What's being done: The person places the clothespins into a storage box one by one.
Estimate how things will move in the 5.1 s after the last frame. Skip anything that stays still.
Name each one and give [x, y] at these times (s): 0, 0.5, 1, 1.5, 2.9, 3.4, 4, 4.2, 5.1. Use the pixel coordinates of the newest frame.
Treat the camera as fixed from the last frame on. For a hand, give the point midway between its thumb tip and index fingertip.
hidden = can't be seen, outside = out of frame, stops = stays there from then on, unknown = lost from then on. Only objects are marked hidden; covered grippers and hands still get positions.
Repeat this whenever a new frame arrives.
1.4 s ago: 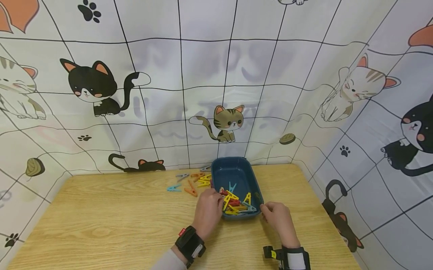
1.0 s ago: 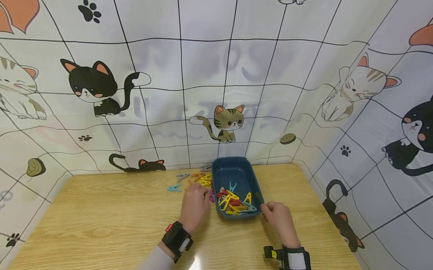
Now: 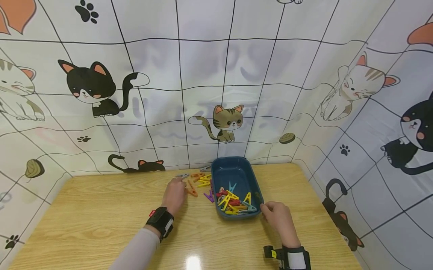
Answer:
orange clothespin: [191, 191] [192, 189] [192, 188] [199, 186] [232, 203] [237, 205] stops
left hand: [187, 189] [185, 188] [186, 190] [198, 192] [229, 204] [219, 198] [193, 192] [185, 191] [180, 190]

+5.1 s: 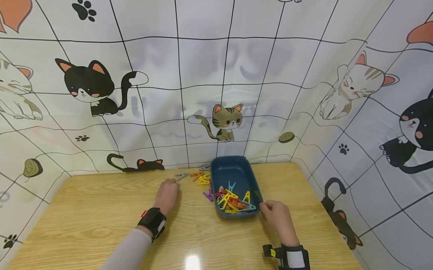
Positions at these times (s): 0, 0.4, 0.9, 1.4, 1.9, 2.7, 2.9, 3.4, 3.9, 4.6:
light blue clothespin: hidden hidden hidden [215, 185] [227, 192] [233, 210] stops
left hand: [179, 190] [180, 188] [194, 188] [217, 192] [231, 202] [220, 196] [212, 191] [194, 182] [184, 179] [178, 181]

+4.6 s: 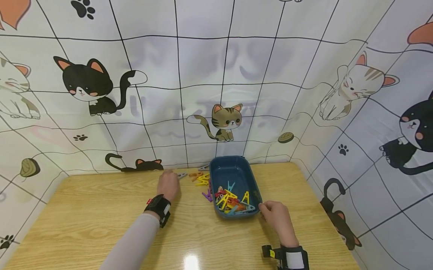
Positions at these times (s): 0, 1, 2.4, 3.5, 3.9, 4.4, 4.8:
pale gray clothespin: [181, 175] [186, 176] [229, 193] [231, 203] stops
left hand: [177, 181] [184, 181] [224, 198] [211, 186] [202, 183] [198, 183] [197, 183]

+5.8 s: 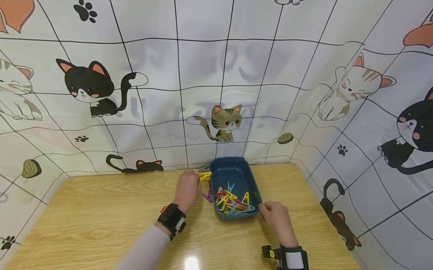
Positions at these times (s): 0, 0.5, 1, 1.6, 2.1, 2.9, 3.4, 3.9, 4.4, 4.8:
yellow clothespin: [205, 176] [223, 184] [237, 189] stops
purple clothespin: [208, 197] [208, 197] [208, 197] [208, 197] [208, 197] [209, 194] [205, 191] [207, 185] [218, 187] [225, 192]
left hand: [201, 183] [218, 190] [223, 191] [209, 187] [204, 192] [203, 193] [200, 194] [204, 191] [215, 192] [223, 194]

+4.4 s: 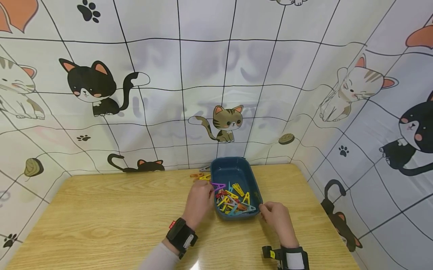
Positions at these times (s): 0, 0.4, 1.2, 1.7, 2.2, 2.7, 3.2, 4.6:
left hand: [216, 192] [224, 194] [207, 184] [207, 184] [211, 183] [211, 181] [211, 184] [218, 183]

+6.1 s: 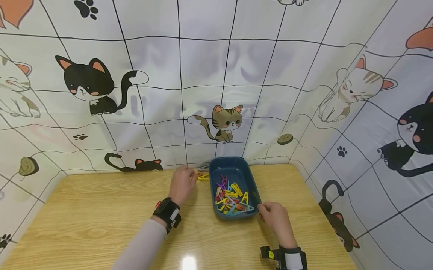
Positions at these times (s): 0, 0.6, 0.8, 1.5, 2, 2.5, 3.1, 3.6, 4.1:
orange clothespin: [199, 174] [197, 175] [197, 175] [200, 171] [217, 176] [222, 188] stops
left hand: [198, 176] [196, 179] [196, 180] [199, 178] [217, 182] [219, 184] [208, 178] [206, 179] [210, 181]

